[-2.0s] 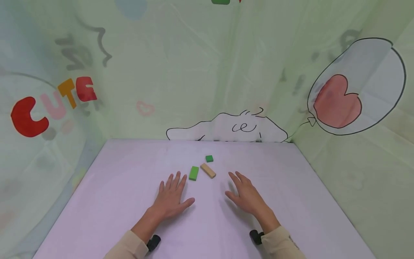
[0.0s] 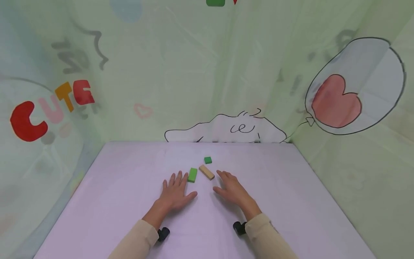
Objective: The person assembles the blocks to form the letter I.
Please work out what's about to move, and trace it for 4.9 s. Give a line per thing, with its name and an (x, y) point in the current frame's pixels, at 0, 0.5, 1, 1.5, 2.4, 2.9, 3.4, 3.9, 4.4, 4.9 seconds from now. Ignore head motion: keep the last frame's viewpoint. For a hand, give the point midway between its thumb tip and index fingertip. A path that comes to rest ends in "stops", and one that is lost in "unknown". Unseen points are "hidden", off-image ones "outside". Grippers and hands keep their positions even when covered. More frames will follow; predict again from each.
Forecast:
left hand: (201, 182) (201, 181) (200, 178) (199, 177) (198, 176) (200, 175) stops
right hand: (226, 179) (223, 178) (220, 176) (219, 175) (218, 173) (216, 173) (213, 172) (211, 171) (217, 171) (219, 172)

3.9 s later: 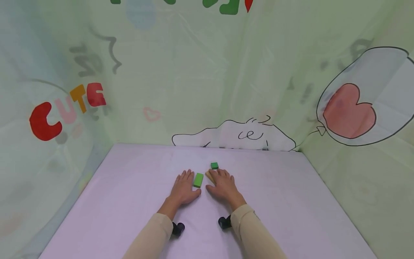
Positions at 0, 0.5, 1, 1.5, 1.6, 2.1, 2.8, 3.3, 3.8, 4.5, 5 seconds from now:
natural wood rectangular block: (210, 177) (214, 178) (215, 178) (215, 178) (215, 178) (216, 179) (217, 179) (217, 182) (217, 185) (215, 190) (213, 193)
right hand: (218, 177) (223, 178) (225, 179) (225, 178) (224, 179) (225, 179) (227, 180) (226, 181) (226, 185) (224, 190) (222, 194)

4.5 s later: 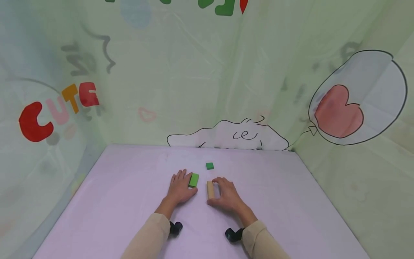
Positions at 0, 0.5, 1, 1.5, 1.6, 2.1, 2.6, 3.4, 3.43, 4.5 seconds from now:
light green rectangular block: (194, 181) (194, 181) (194, 180) (193, 181) (193, 180) (193, 181) (192, 183) (191, 185) (191, 185) (192, 191)
left hand: (204, 180) (204, 180) (204, 180) (203, 180) (203, 180) (203, 180) (202, 182) (201, 185) (201, 185) (202, 191)

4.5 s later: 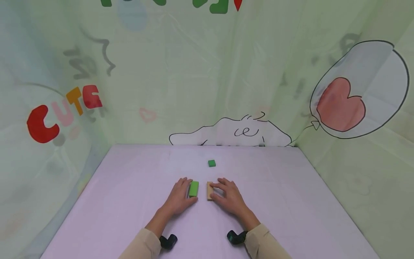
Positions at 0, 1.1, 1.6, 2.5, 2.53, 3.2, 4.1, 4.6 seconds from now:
light green rectangular block: (194, 189) (196, 192) (198, 196) (202, 204) (203, 204) (208, 210) (208, 213) (208, 213)
left hand: (204, 188) (207, 192) (208, 196) (214, 204) (214, 204) (218, 209) stops

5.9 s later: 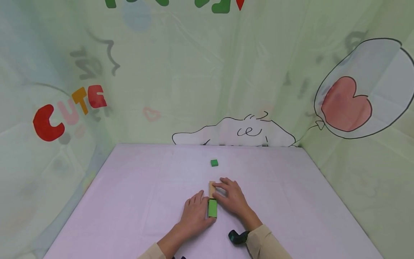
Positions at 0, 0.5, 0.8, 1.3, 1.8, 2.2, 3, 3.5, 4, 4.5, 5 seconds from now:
left hand: (221, 208) (222, 207) (222, 207) (221, 207) (221, 206) (222, 207) (221, 206) (222, 206) (222, 205) (217, 194) (215, 190)

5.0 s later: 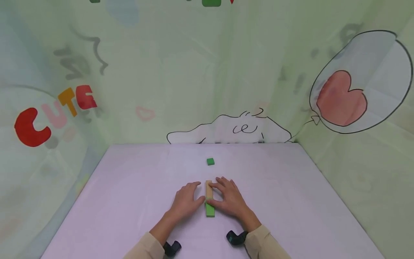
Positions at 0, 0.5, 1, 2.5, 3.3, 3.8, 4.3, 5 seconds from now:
left hand: (212, 189) (211, 184) (211, 180) (210, 172) (211, 170) (211, 169) (212, 167) (213, 165)

